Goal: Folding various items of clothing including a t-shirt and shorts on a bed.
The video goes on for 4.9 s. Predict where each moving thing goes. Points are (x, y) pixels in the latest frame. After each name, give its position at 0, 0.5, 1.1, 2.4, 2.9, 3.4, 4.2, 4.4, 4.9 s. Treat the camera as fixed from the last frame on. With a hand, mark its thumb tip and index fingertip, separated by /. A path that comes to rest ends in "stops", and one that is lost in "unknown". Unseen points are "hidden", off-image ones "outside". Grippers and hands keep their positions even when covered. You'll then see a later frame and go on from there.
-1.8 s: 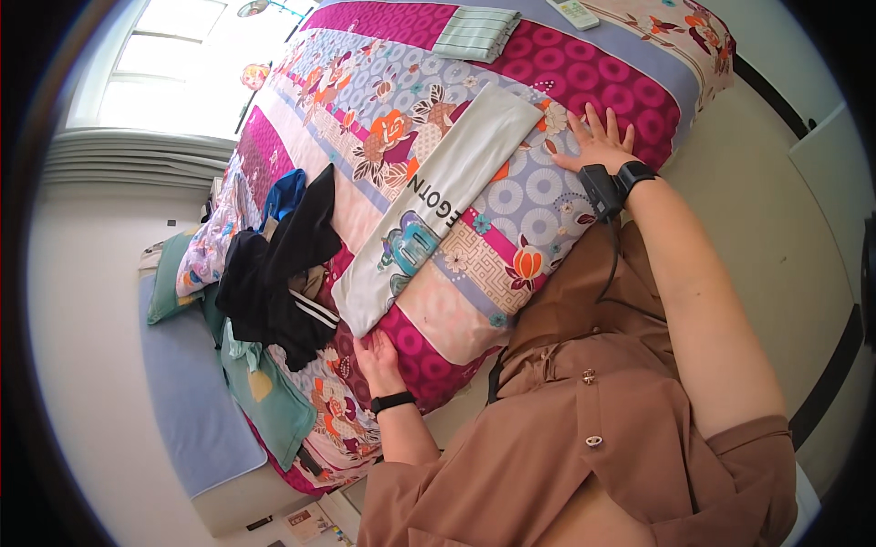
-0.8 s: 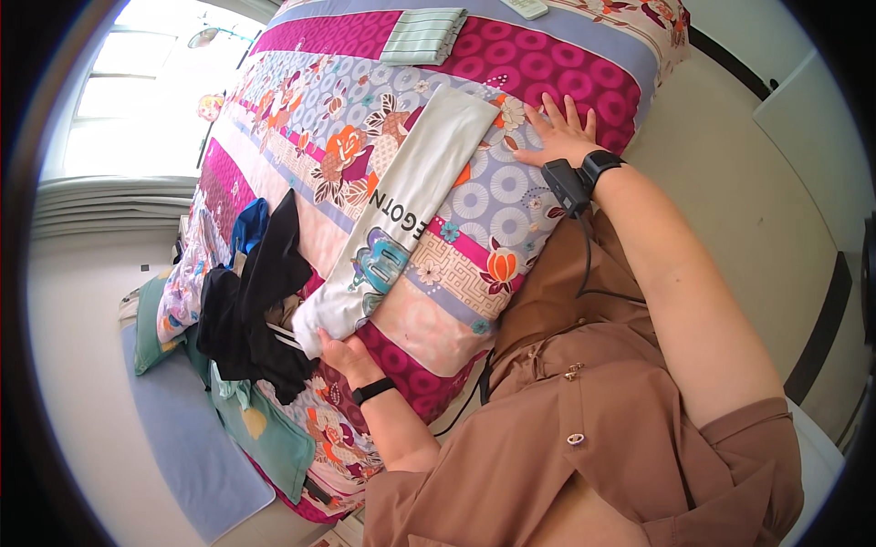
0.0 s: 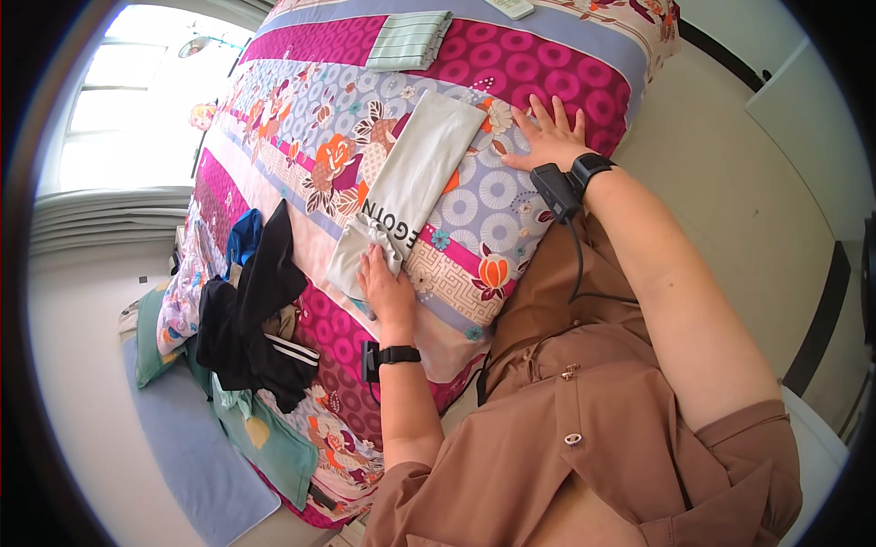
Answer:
left hand: (397, 275)/(377, 247) (396, 266)/(371, 244) (407, 254)/(372, 242) (413, 253)/(377, 238) (378, 236)/(356, 222) (363, 233)/(346, 220) (358, 297)/(363, 300) (363, 293)/(367, 300) (368, 290)/(371, 301)

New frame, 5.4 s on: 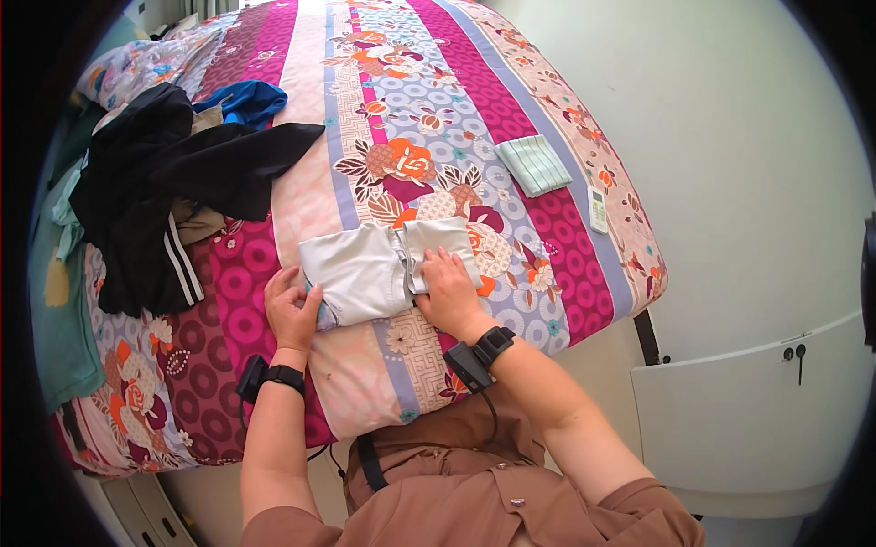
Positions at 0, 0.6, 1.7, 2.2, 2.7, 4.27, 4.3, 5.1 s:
white printed t-shirt: (387, 271) (391, 270) (385, 270) (385, 270) (390, 270) (329, 265) (329, 263) (341, 271)
left hand: (317, 291)/(307, 301) (318, 291)/(307, 301) (317, 292)/(304, 302) (316, 291)/(304, 301) (317, 290)/(305, 302) (285, 275)/(291, 268) (286, 276)/(292, 268) (329, 314)/(340, 311)
right hand: (422, 293)/(424, 264) (472, 272)/(459, 242) (455, 279)/(436, 252) (457, 285)/(440, 251) (472, 268)/(483, 245) (416, 308)/(424, 273) (432, 304)/(446, 269) unknown

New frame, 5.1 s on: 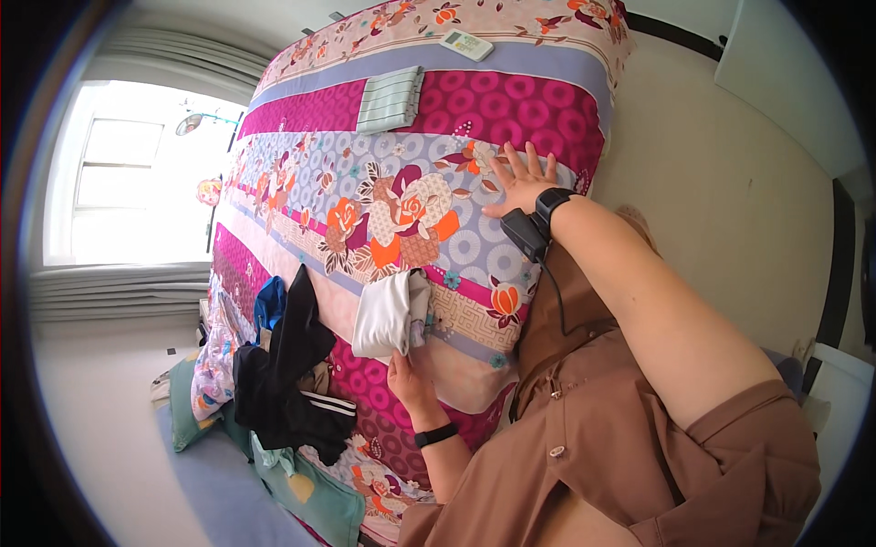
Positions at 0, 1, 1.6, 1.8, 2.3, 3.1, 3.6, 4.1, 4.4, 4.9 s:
white printed t-shirt: (390, 315) (404, 309) (398, 300) (234, 308) (245, 369) (107, 248) (349, 380) (357, 377) (353, 371) (430, 426)
left hand: (396, 350)/(403, 340) (422, 343)/(418, 344) (394, 325)/(388, 321) (198, 343)/(189, 341) (131, 441)/(143, 440) (115, 455)/(127, 452) (358, 422)/(355, 426) (409, 408)/(364, 392) (390, 405)/(382, 405) (353, 457)/(354, 454)

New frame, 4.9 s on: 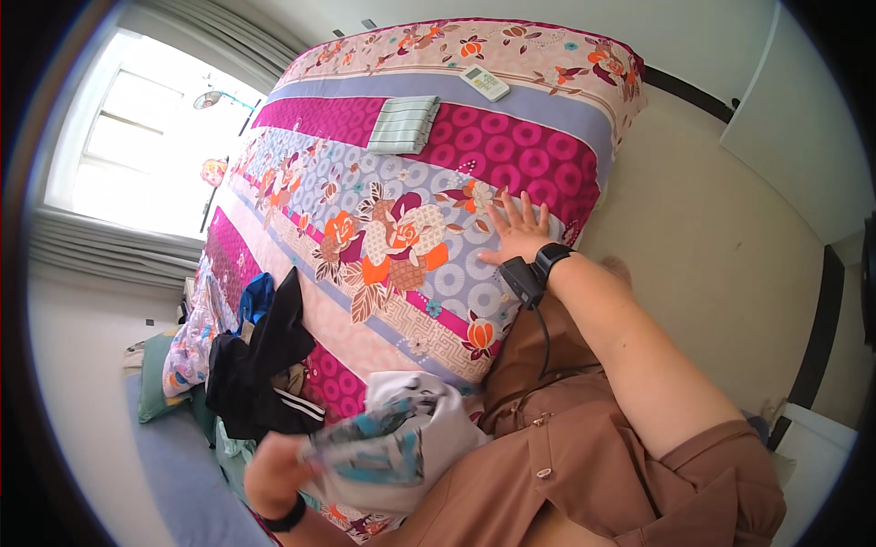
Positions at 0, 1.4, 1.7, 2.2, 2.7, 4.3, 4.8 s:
white printed t-shirt: (394, 440) (318, 191) stops
mint green striped shirt: (404, 124) (404, 124) (404, 124) (404, 124) (405, 124) (369, 310) (370, 308)
left hand: (321, 457)/(322, 455) (404, 375)/(378, 369) (403, 375)/(378, 369) (374, 333)/(359, 334) (413, 160)/(387, 148) (422, 404)/(419, 396) (386, 364)/(377, 364)

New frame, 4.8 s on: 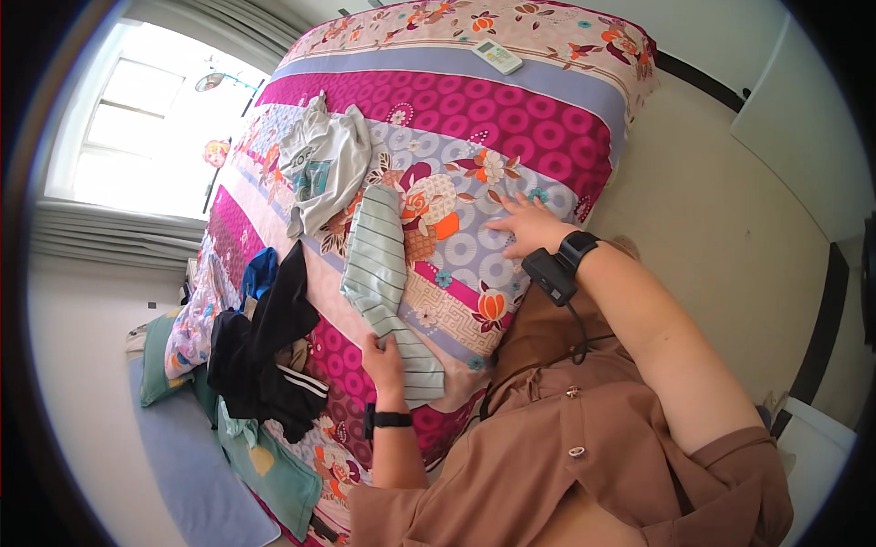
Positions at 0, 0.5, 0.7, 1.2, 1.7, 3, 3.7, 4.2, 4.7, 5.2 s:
mint green striped shirt: (376, 280) (393, 286) (393, 286) (394, 283) (393, 282) (411, 289) (391, 303) (344, 398) (178, 146) (320, 293)
left hand: (392, 338)/(382, 338) (438, 336)/(432, 341) (432, 337)/(432, 340) (439, 341)/(433, 343) (434, 343)/(429, 347) (348, 358)/(352, 357) (289, 392)/(291, 383) (258, 413)/(266, 412) (133, 311)/(124, 305) (215, 343)/(221, 331)

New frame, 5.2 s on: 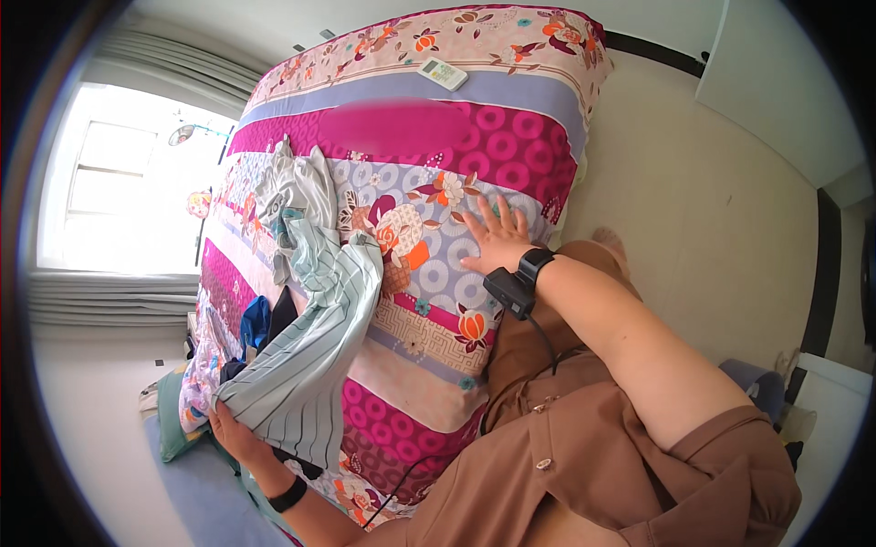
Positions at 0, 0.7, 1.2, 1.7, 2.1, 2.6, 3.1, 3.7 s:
mint green striped shirt: (312, 335) (383, 344) (231, 222) (288, 201) stops
black shorts with white stripes: (279, 317) (279, 317) (279, 317) (279, 317) (279, 317) (279, 317) (279, 317) (253, 409)
left hand: (219, 399)/(223, 386) (466, 489)/(471, 484) (170, 307)/(167, 303) (381, 405)/(358, 405) (382, 402)/(360, 404) (386, 402)/(362, 404) (367, 406)/(342, 413) (346, 424)/(347, 428)

